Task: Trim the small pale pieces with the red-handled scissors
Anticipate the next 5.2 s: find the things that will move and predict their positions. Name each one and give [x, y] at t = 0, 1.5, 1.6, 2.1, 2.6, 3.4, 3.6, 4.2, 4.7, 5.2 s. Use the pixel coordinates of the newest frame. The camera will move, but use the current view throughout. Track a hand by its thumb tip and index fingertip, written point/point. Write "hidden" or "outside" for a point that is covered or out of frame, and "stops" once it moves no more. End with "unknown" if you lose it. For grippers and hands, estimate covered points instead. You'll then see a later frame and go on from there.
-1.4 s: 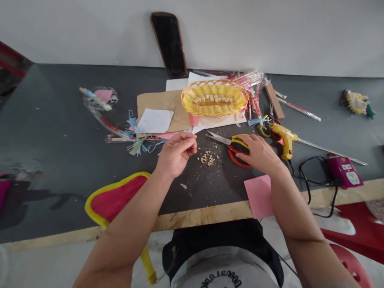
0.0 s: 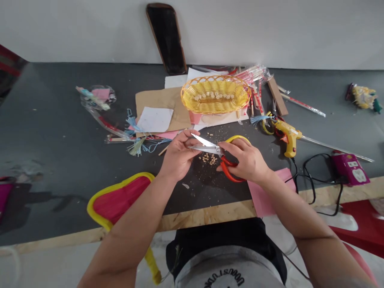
scissors with red and yellow handles: [221, 151] [226, 142] [226, 144] [221, 152] [221, 152] [226, 147] [221, 152] [220, 153] [220, 155] [220, 156]
thin pale wooden stick: [171, 146] [191, 134] [196, 133] [195, 147] [194, 147] [197, 143] [196, 146] hidden hidden hidden
left hand: [207, 149]/[198, 135] [192, 136]/[189, 135] [197, 138]/[194, 136] [206, 147]/[203, 146] [207, 148]/[203, 146] [203, 145]/[200, 142] [205, 146]/[200, 141] [210, 149]/[206, 148] stops
right hand: [217, 165]/[217, 146] [222, 155]/[224, 136] [221, 157]/[222, 138] [216, 165]/[217, 145] [216, 166]/[217, 145] [218, 162]/[220, 142] [216, 165]/[218, 145] [214, 168]/[216, 147] [213, 171]/[214, 147] [214, 167]/[216, 148]

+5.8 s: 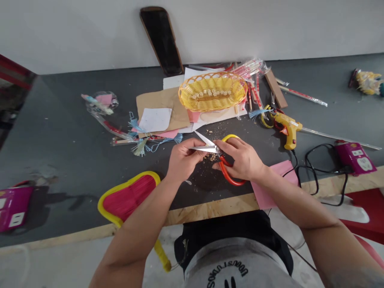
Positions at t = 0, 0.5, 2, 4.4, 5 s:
right hand: [213, 165]/[213, 143] [215, 160]/[212, 139] [211, 164]/[223, 145] [212, 165]/[221, 144] [213, 162]/[223, 148]

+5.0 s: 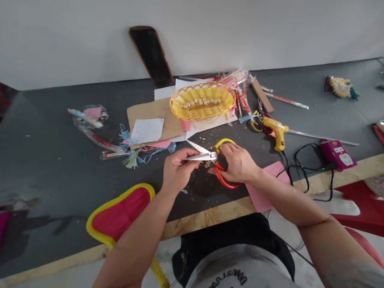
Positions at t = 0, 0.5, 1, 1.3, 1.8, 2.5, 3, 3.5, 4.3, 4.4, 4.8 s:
right hand: [208, 169]/[217, 154] [207, 171]/[217, 154] [208, 167]/[219, 155] [208, 168]/[218, 151] [208, 169]/[217, 156] [208, 170]/[217, 153] [209, 168]/[218, 157] [207, 170]/[217, 153] [209, 170]/[219, 160] [209, 170]/[219, 162] [207, 169]/[217, 154]

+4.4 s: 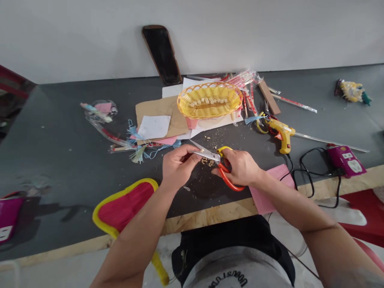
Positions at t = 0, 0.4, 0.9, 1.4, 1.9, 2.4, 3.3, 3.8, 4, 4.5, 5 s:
left hand: [205, 153]/[202, 154] [207, 156]/[206, 160] [208, 155]/[207, 157] [207, 155]/[207, 160] [207, 156]/[208, 159] [209, 155]/[209, 159] [208, 157]/[207, 161] [205, 154]/[203, 156] [207, 155]/[207, 159] stops
right hand: [212, 168]/[223, 161] [211, 167]/[221, 153] [212, 167]/[223, 157] [211, 167]/[222, 154] [209, 171]/[221, 155] [211, 167]/[223, 157] [211, 168]/[222, 157] [211, 169]/[222, 160] [210, 169]/[223, 155] stops

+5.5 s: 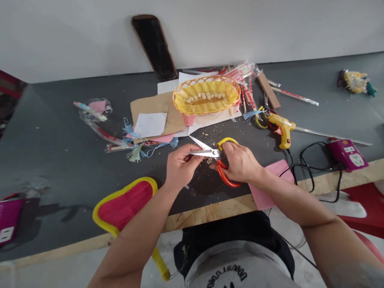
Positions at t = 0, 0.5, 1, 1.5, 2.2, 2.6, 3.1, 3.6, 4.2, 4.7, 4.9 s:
scissors with red and yellow handles: [217, 154] [217, 152] [217, 155] [217, 152] [218, 155] [218, 156] [218, 154] [223, 142] [219, 148] [223, 143] [226, 138]
thin pale wooden stick: hidden hidden hidden hidden hidden hidden hidden [197, 145] [202, 148] [192, 151] [191, 151]
left hand: [205, 152]/[205, 154] [204, 152]/[206, 156] [206, 154]/[208, 159] [207, 151]/[204, 152] [206, 154]/[208, 157] [206, 154]/[207, 156] [209, 154]/[209, 159] [198, 147]/[199, 147] [203, 149]/[205, 149] [191, 143]/[191, 145] [186, 141]/[180, 141]
right hand: [209, 164]/[220, 154] [206, 168]/[220, 151] [208, 166]/[220, 153] [209, 164]/[221, 152] [211, 164]/[220, 154] [210, 168]/[221, 157] [212, 168]/[222, 156] [217, 151]/[227, 141] [218, 155]/[225, 144] [220, 150]/[228, 138] [219, 147]/[227, 137]

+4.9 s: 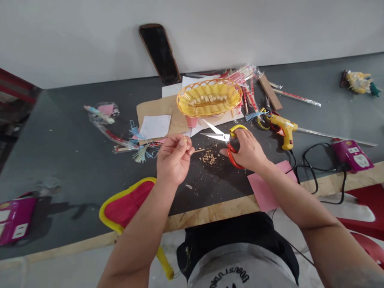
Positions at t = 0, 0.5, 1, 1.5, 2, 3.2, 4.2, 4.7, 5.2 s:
scissors with red and yellow handles: [228, 139] [219, 149] [221, 149] [221, 148] [222, 147] [220, 149] [227, 142] [228, 141] [236, 133]
thin pale wooden stick: [195, 151] [185, 155] [184, 155] [185, 155] [195, 154] [195, 155] [199, 153] [199, 151] [198, 150]
left hand: [189, 141]/[184, 142] [205, 151]/[195, 156] [207, 151]/[195, 157] [206, 149]/[198, 154] [203, 149]/[198, 145] [205, 151]/[197, 147] [204, 147]/[200, 142] [208, 152]/[207, 148] [196, 150]/[200, 147]
right hand: [222, 148]/[229, 138] [216, 156]/[223, 146] [219, 153]/[225, 143] [218, 152]/[228, 148] [216, 157]/[226, 148] [216, 158]/[224, 148] [218, 152]/[231, 147] [219, 150]/[231, 143] [226, 143]/[236, 135]

